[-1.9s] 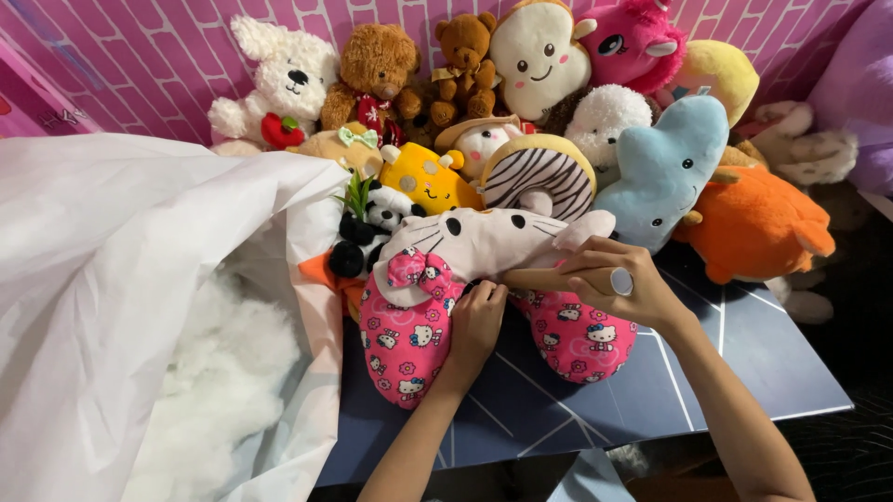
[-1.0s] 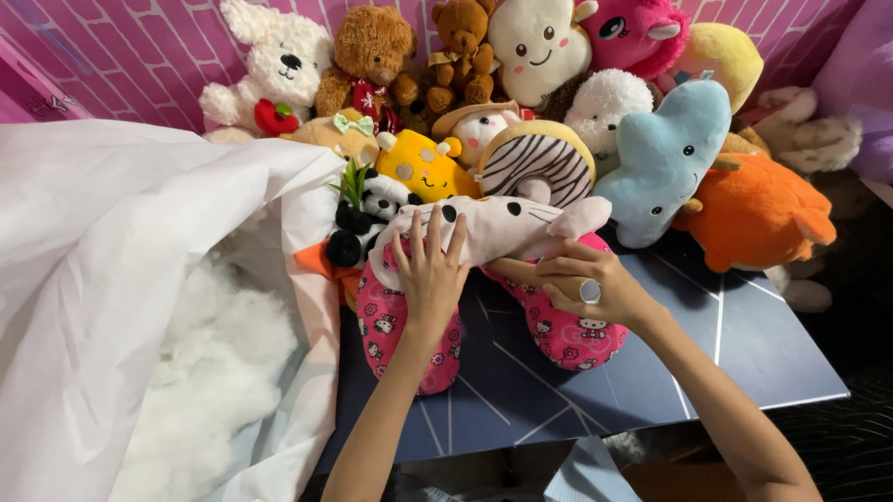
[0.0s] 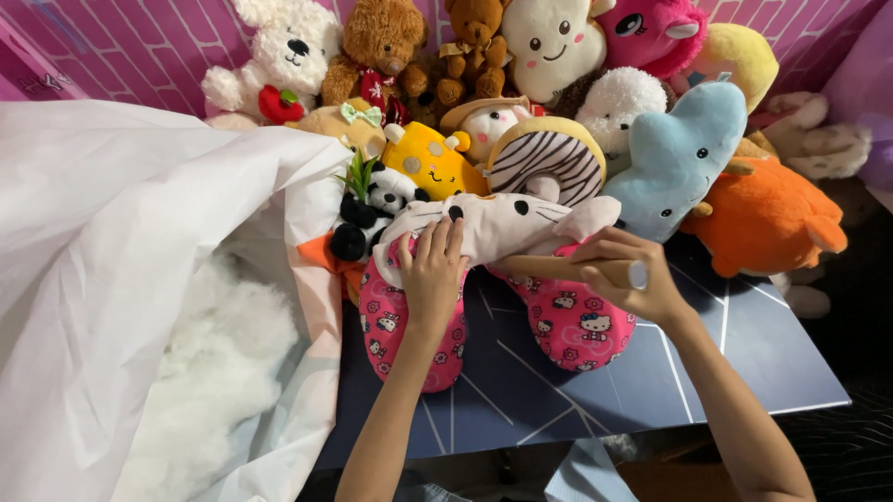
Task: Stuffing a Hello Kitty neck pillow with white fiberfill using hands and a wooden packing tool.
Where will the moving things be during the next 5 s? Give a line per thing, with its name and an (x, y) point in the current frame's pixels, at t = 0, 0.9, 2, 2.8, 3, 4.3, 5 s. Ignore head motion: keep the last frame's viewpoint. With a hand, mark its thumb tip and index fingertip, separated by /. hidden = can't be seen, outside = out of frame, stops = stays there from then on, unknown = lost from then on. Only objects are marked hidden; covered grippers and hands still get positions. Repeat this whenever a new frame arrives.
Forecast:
wooden packing stick: (569, 269) (538, 268) (533, 269) (542, 275) (632, 263) (630, 283) (639, 337)
left hand: (464, 261)/(459, 224) (465, 262)/(461, 225) (467, 261)/(461, 226) (465, 261)/(462, 227) (465, 258)/(464, 227) (477, 258)/(471, 237) (397, 269)/(385, 246)
right hand: (579, 271)/(570, 265) (522, 272)/(530, 270) (521, 267)/(526, 274) (543, 279)/(540, 277) (661, 254)/(644, 250) (655, 326)/(634, 278) (671, 266)/(668, 240)

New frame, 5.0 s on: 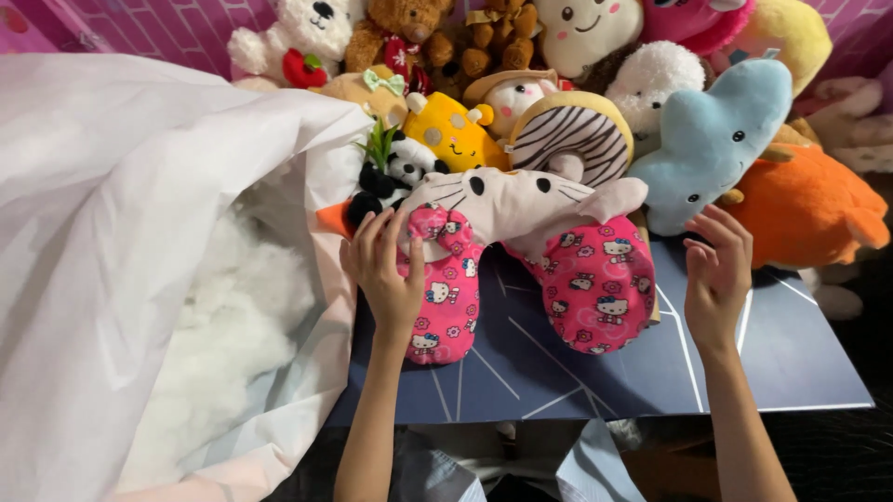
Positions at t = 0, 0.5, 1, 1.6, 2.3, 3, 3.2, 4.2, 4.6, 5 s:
pink Hello Kitty neck pillow: (508, 213) (497, 222) (497, 222) (497, 222) (497, 222) (519, 211) stops
left hand: (415, 236)/(404, 212) (250, 350)/(213, 337) (235, 372)/(208, 354) (261, 371)/(220, 340) (505, 212)/(515, 169) (573, 254)/(574, 224) (574, 254)/(573, 224) (567, 197)/(561, 206) (566, 221)/(558, 187) (546, 207)/(558, 187)
right hand: (696, 247)/(695, 220) (413, 290)/(389, 272) (222, 288)/(228, 231) (293, 251)/(284, 225) (553, 203)/(537, 180) (607, 226)/(608, 230) (601, 213)/(600, 219) (602, 234)/(599, 235) (580, 205)/(583, 195) (577, 235)/(571, 220)

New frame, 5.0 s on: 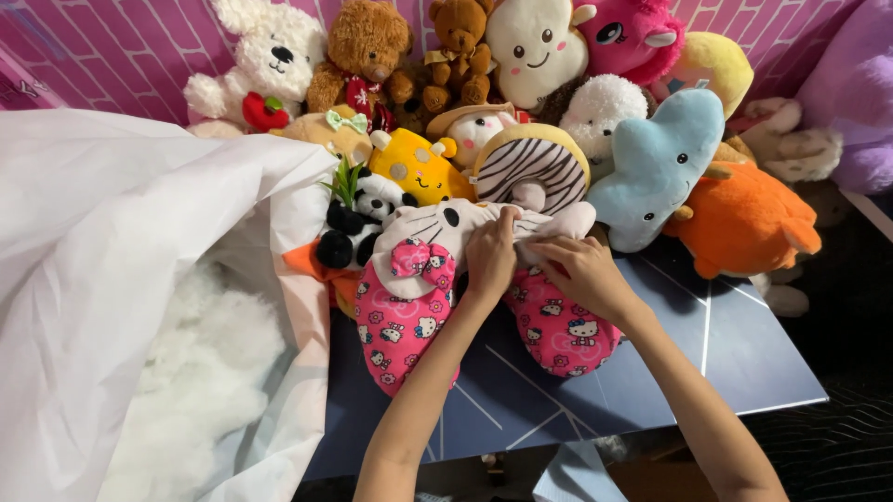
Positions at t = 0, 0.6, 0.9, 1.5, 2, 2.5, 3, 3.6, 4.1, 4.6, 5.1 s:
left hand: (507, 235)/(516, 215) (520, 243)/(518, 213) (511, 235)/(530, 204) (508, 239)/(526, 201) (510, 240)/(543, 209) (498, 267)/(520, 230) (499, 246)/(499, 225) (508, 251)/(511, 247) (502, 272)/(510, 246) (494, 255)/(493, 249) (477, 290)/(486, 251)
right hand: (538, 263)/(531, 249) (543, 239)/(547, 220) (556, 237)/(560, 224) (558, 241)/(568, 233) (561, 232)/(576, 228) (561, 231)/(575, 227) (560, 233)/(572, 231) stops

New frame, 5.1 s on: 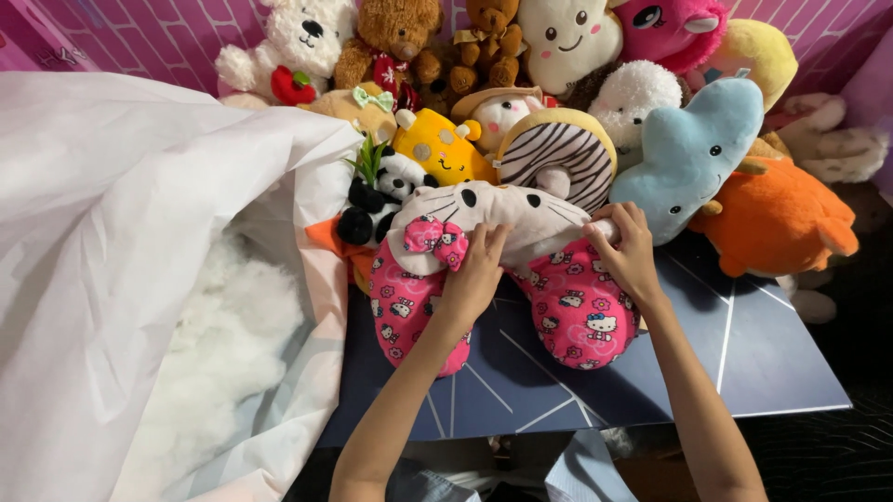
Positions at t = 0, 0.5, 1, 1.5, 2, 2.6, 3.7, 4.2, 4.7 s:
left hand: (495, 273)/(507, 234) (495, 222)/(498, 225) (498, 255)/(500, 224) (508, 272)/(503, 234) (452, 262)/(432, 218) (427, 239)/(410, 225) (448, 260)/(430, 254) (487, 213)/(448, 229) (489, 228)/(473, 197)
right hand: (583, 224)/(594, 221) (585, 224)/(593, 222) (585, 225)/(595, 222) (585, 223)/(592, 219) (541, 244)/(535, 231) (516, 273)/(514, 213) (523, 277)/(517, 217) (511, 226)/(517, 190) (496, 228)/(510, 195)

